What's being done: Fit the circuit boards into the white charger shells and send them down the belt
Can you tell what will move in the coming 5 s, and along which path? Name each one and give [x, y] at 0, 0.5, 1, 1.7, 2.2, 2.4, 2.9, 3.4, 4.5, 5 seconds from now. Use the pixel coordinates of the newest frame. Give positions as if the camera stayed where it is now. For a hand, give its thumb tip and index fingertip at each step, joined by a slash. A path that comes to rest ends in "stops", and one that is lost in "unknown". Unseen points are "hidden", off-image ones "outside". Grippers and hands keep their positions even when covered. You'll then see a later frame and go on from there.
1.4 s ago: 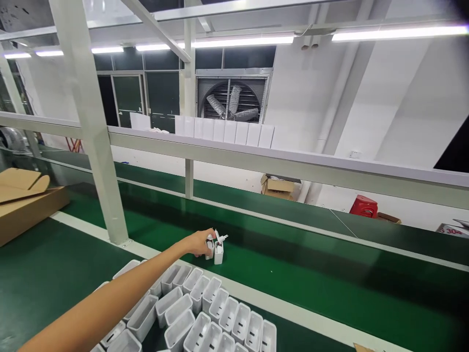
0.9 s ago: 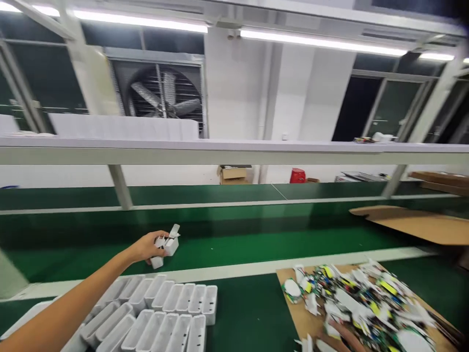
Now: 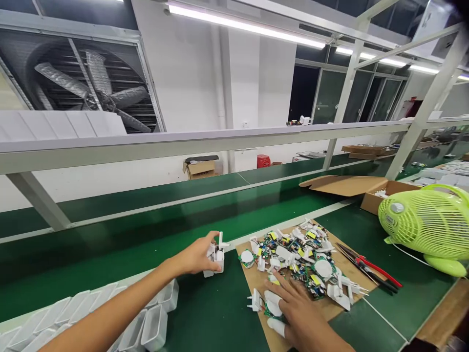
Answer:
white charger with loose plug cap: [210, 262] [218, 270] stops
white charger with loose plug cap: [219, 259] [228, 269] stops
white charger shell: hidden [157, 341] [171, 340] [188, 336] [189, 339] [185, 335] [189, 329] [190, 330] [192, 327] [197, 331]
circuit board with white plug cap: [264, 302] [269, 299] [233, 332] [220, 348] [206, 314] [197, 324] [195, 325] [197, 325] [200, 321] [206, 327]
left hand: [218, 269]/[219, 235] [183, 230]/[172, 208] [169, 351]/outside outside/[192, 309] outside/[182, 300] [192, 347]/[176, 301] [194, 342]/[181, 299] [194, 340]/[183, 298] [198, 338]/[185, 298] [201, 342]/[190, 298]
right hand: [281, 318]/[272, 313] [289, 306]/[277, 300] [243, 320]/[235, 311] [240, 346]/[220, 319] [222, 311]/[206, 295] [216, 322]/[199, 300] [219, 325]/[198, 304] [220, 323]/[199, 301] [223, 322]/[202, 298] [223, 331]/[202, 307]

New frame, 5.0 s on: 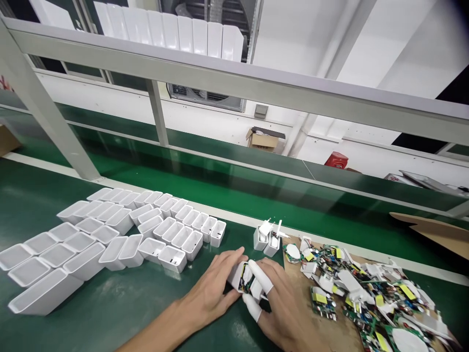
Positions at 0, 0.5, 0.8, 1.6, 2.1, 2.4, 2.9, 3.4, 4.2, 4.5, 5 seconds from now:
white charger shell: [239, 277] [240, 275] [244, 275] [245, 275] [244, 278] [249, 281] [242, 272] [256, 278] [246, 275] [249, 269] [247, 271]
circuit board with white plug cap: [248, 281] [243, 269] [243, 266] [242, 267] [243, 263] hidden hidden hidden hidden hidden hidden
left hand: [236, 285]/[242, 248] [234, 273]/[237, 241] [239, 277]/[235, 239] [244, 288]/[234, 240] [245, 284]/[235, 241] [253, 304]/[243, 254] [249, 293]/[243, 251] [252, 293]/[248, 260] [251, 287]/[246, 255] [251, 299]/[236, 240] [243, 286]/[234, 244]
right hand: [259, 294]/[251, 263] [252, 286]/[244, 270] [257, 284]/[247, 277] [261, 289]/[247, 282] [256, 279]/[248, 272] [259, 271]/[248, 278] [255, 273]/[251, 265] [262, 274]/[247, 269] [261, 268]/[251, 269] [263, 277]/[260, 265] [257, 271]/[250, 265]

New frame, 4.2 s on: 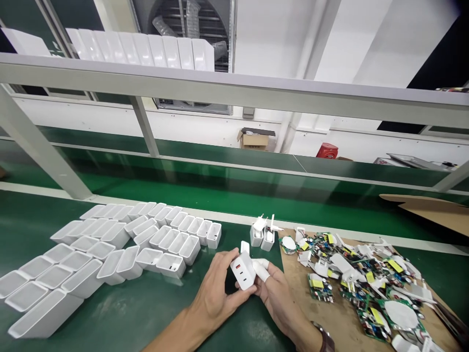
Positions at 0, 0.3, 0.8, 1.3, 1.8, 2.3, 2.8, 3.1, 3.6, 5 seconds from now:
white charger shell: [243, 272] [246, 265] [245, 268] [245, 273] [238, 255] [248, 236] stops
white charger shell: hidden hidden hidden hidden [215, 234] [216, 231] [245, 271] [236, 263] [230, 269] [236, 263]
circuit board with white plug cap: hidden hidden hidden hidden hidden [294, 252] [267, 282] [255, 282] [251, 264] [247, 265]
left hand: [247, 282]/[239, 252] [251, 294]/[229, 239] [241, 283]/[228, 243] [243, 283]/[230, 250] [234, 262]/[226, 233] [233, 239]/[239, 222] [231, 271]/[238, 275] [223, 261]/[232, 268] [233, 291]/[230, 240] [228, 271]/[238, 239]
right hand: [255, 262]/[248, 265] [258, 271]/[254, 260] [252, 265]/[247, 261] [249, 266]/[240, 267] [266, 264]/[256, 257] [294, 257]/[286, 253] [278, 260]/[267, 260] [265, 286]/[262, 260] [266, 270]/[257, 253] [263, 276]/[256, 251]

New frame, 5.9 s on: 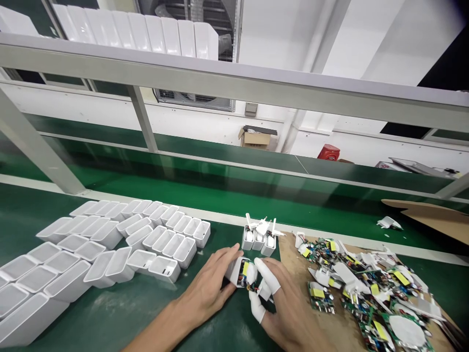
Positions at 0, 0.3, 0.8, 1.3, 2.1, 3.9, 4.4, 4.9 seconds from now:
white charger with loose plug cap: [258, 241] [258, 241] [258, 241] [258, 241] [258, 241] [258, 241] [258, 241] [244, 235]
white charger with loose plug cap: [269, 244] [269, 244] [269, 244] [269, 244] [269, 244] [269, 244] [269, 244] [253, 240]
white charger shell: [248, 239] [248, 239] [248, 239] [248, 239] [248, 239] [248, 239] [248, 239] [235, 230]
white charger shell: [236, 271] [235, 270] [238, 274] [240, 278] [241, 275] [236, 281] [237, 235] [228, 223]
circuit board with white plug cap: [248, 275] [247, 273] [248, 277] [243, 283] [242, 268] hidden hidden hidden
left hand: [229, 278]/[239, 245] [229, 277]/[239, 245] [230, 279]/[240, 247] [236, 292]/[241, 250] [235, 279]/[227, 242] [239, 289]/[234, 253] [241, 243]/[231, 218] [256, 245]/[223, 212]
right hand: [263, 288]/[258, 260] [264, 288]/[258, 261] [262, 290]/[256, 263] [254, 298]/[254, 267] [255, 290]/[240, 282] [247, 287]/[239, 273] [276, 256]/[279, 242] [259, 262]/[258, 239]

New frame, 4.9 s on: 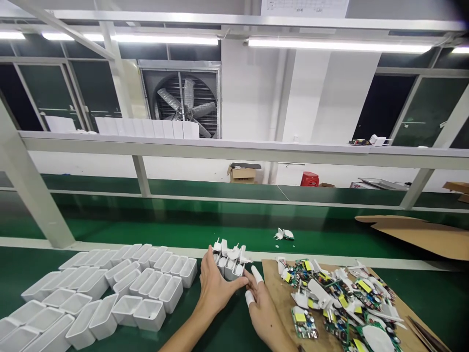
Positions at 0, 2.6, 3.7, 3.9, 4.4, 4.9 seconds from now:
white charger with loose plug cap: [230, 268] [170, 221] stops
white charger with loose plug cap: [239, 272] [177, 223] stops
white charger shell: [222, 264] [159, 223] stops
white charger shell: [215, 258] [152, 223] stops
white charger shell: [188, 271] hidden [219, 289] [218, 290] [219, 291] [221, 293]
circuit board with white plug cap: [284, 235] [232, 235] [235, 299] [239, 291] [237, 293] [234, 283]
right hand: [245, 295]/[244, 270] [235, 230]/[239, 226] [252, 313]/[247, 280] [257, 312]/[250, 275] [255, 309]/[249, 280] [253, 296]/[250, 272]

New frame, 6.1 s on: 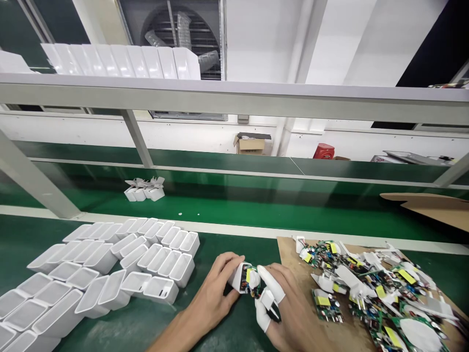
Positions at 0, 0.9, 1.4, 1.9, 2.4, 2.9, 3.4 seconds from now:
white charger shell: [237, 278] [239, 278] [239, 279] [241, 281] [242, 286] [240, 284] [242, 288]
circuit board with white plug cap: [250, 281] [252, 280] [252, 280] [252, 281] [241, 276] [241, 277] [244, 284]
left hand: [234, 284]/[246, 260] [235, 286]/[247, 262] [238, 287]/[248, 262] [240, 290]/[249, 263] [239, 287]/[240, 259] [238, 286]/[233, 250] [234, 278]/[241, 261]
right hand: [270, 297]/[259, 267] [270, 295]/[260, 265] [271, 295]/[261, 265] [267, 295]/[258, 267] [255, 300]/[243, 282] [255, 296]/[241, 290] [258, 298]/[245, 293]

